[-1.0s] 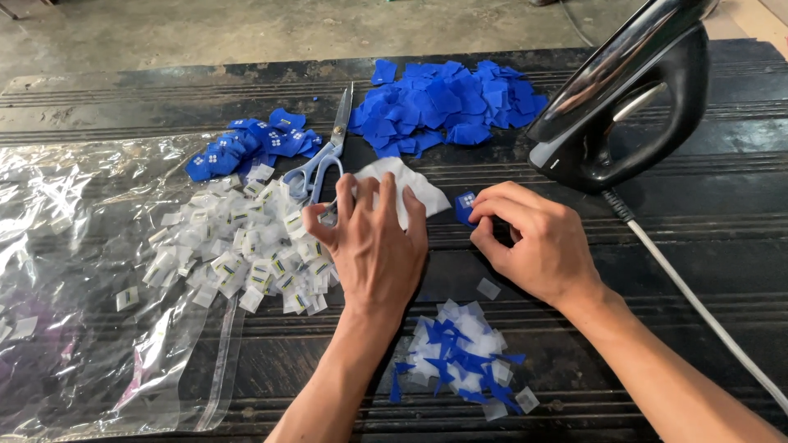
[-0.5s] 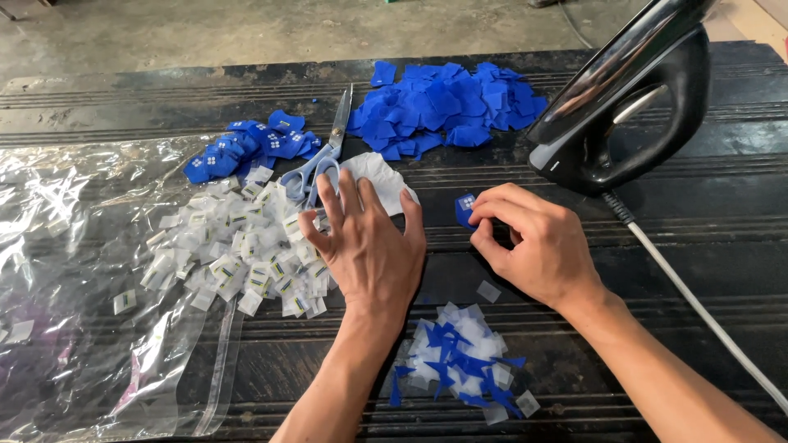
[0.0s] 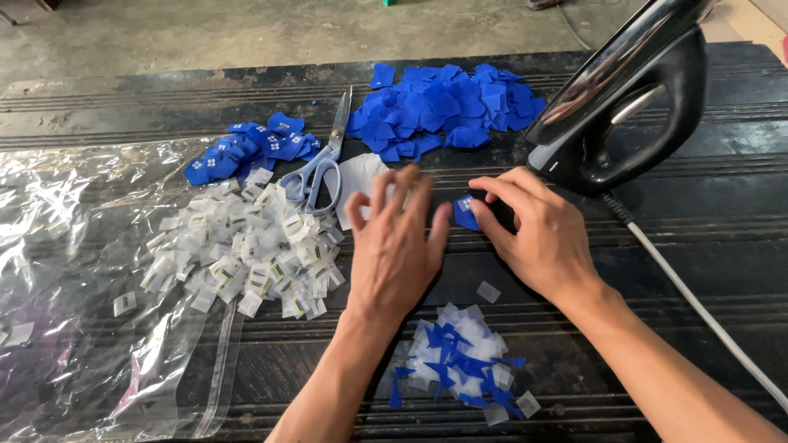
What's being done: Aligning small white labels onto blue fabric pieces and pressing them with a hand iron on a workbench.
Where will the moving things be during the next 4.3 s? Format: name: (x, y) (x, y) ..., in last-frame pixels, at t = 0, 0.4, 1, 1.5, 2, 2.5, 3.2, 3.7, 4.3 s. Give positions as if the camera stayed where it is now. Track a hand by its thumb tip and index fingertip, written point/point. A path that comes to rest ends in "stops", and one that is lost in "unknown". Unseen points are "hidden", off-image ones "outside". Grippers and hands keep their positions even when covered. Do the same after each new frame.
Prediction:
blue fabric piece with white logo: (467, 212) (464, 212) (464, 211) (456, 194) (461, 203) stops
left hand: (447, 206)/(432, 185) (461, 230)/(455, 203) (463, 221)/(464, 181) (450, 210)/(442, 167) (451, 206)/(446, 168) (444, 207)/(438, 167) (443, 203)/(437, 168) (441, 203)/(435, 167) (447, 209)/(435, 173)
right hand: (474, 204)/(474, 192) (466, 211)/(470, 195) (473, 210)/(477, 193) (461, 200)/(469, 190) (462, 203)/(469, 194) (458, 209)/(461, 200) (459, 201)/(461, 194) stops

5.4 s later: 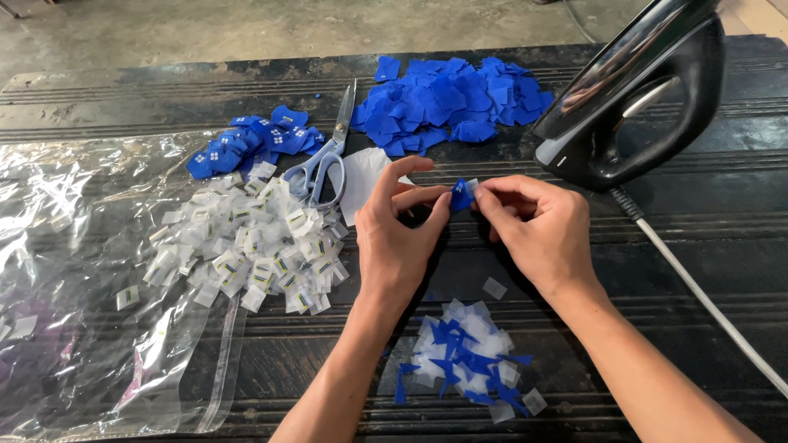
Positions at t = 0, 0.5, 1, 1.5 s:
blue fabric piece with white logo: (461, 197) (454, 196) (456, 197) (439, 184)
translucent label backing film: (473, 187) (469, 289) (492, 347) hidden
left hand: (446, 198)/(433, 164) (439, 196)/(426, 170) (438, 195)/(426, 173) (425, 184)/(426, 169)
right hand: (475, 191)/(477, 188) (476, 292)/(474, 289) (477, 346)/(481, 330) (476, 211)/(469, 217)

